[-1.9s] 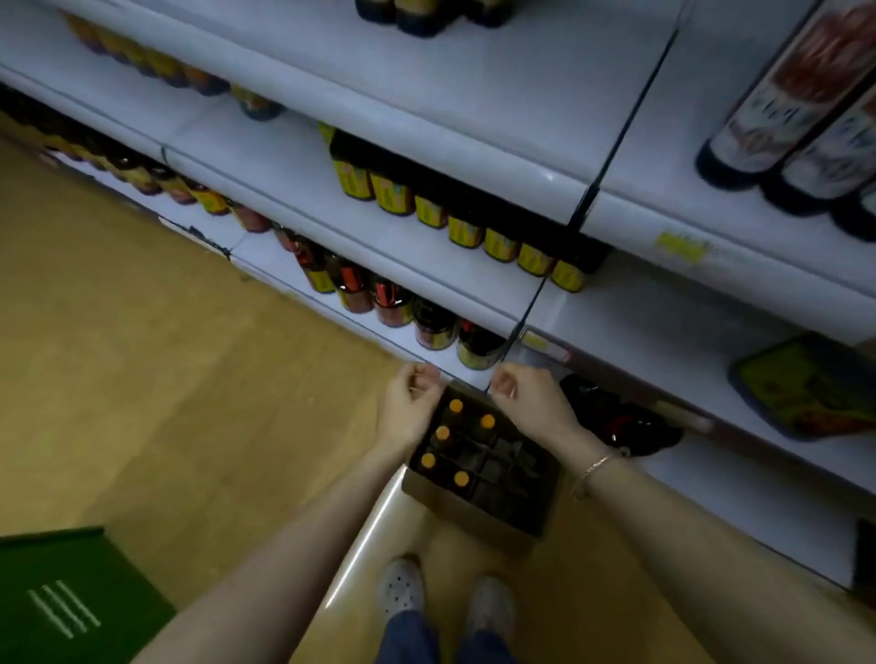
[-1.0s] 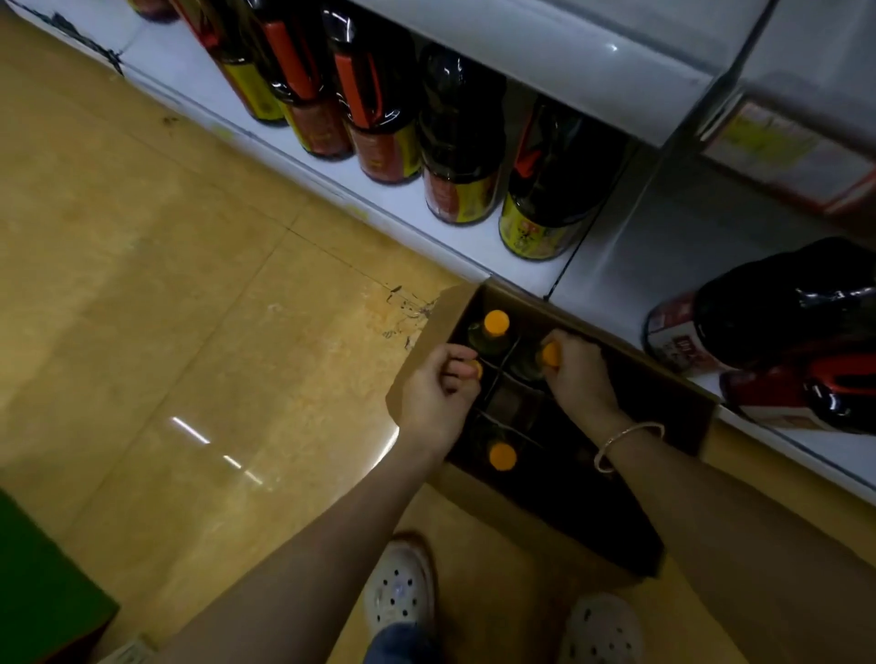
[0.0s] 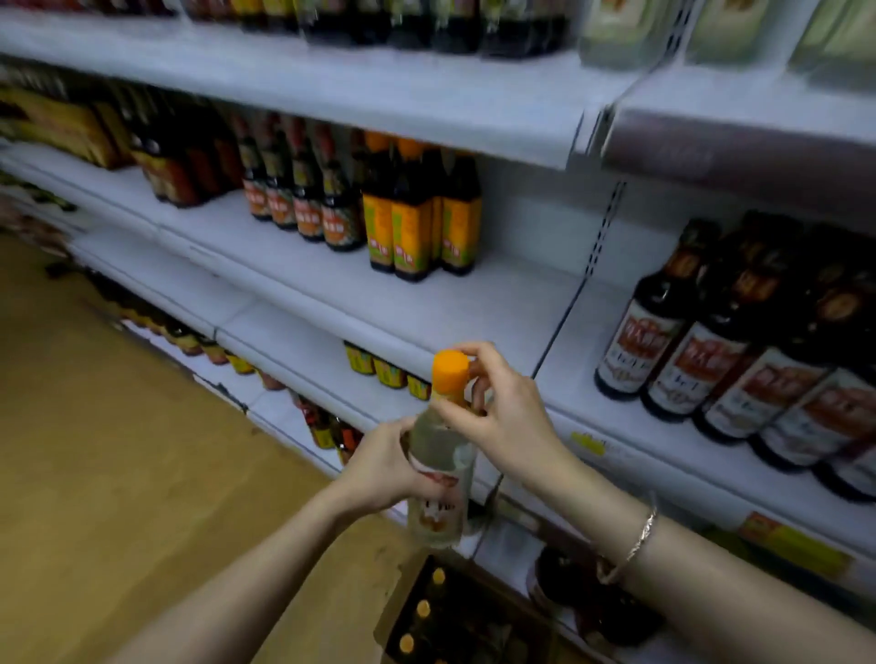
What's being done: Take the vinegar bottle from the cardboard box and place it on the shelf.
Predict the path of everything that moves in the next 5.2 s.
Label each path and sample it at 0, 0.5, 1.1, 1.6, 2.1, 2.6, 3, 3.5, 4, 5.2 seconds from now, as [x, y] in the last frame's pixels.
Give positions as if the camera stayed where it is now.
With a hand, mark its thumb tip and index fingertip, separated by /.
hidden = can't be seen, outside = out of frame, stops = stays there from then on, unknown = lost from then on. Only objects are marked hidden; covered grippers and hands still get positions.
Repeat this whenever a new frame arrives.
clear vinegar bottle with orange cap: [442, 459] outside outside outside outside outside outside stops
clear vinegar bottle with orange cap: [441, 656] [441, 656] [441, 656] [441, 656] [441, 656] [441, 656] [441, 656] [441, 656] [441, 656] [444, 569]
left hand: [449, 492]/[448, 453] outside outside outside [825, 38]/outside [707, 49]/outside outside [434, 394]/[432, 397] [398, 597]/[404, 590] [461, 593]/[452, 541]

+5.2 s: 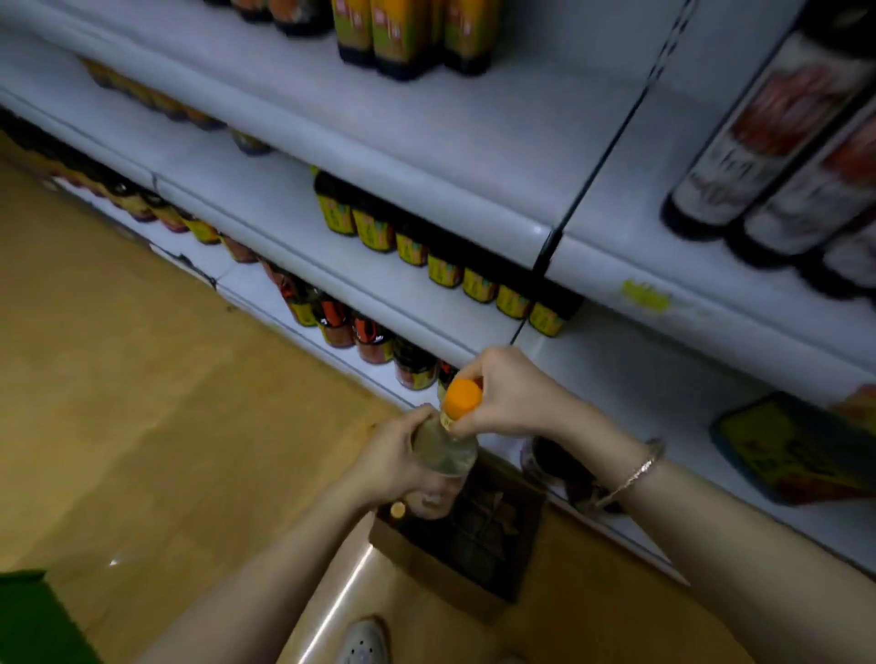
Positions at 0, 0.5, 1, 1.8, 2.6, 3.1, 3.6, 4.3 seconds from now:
clear vinegar bottle with orange cap: [441, 456] outside hidden hidden hidden hidden hidden hidden
left hand: [461, 483]/[451, 426] outside unknown
right hand: [450, 433]/[487, 414] outside unknown

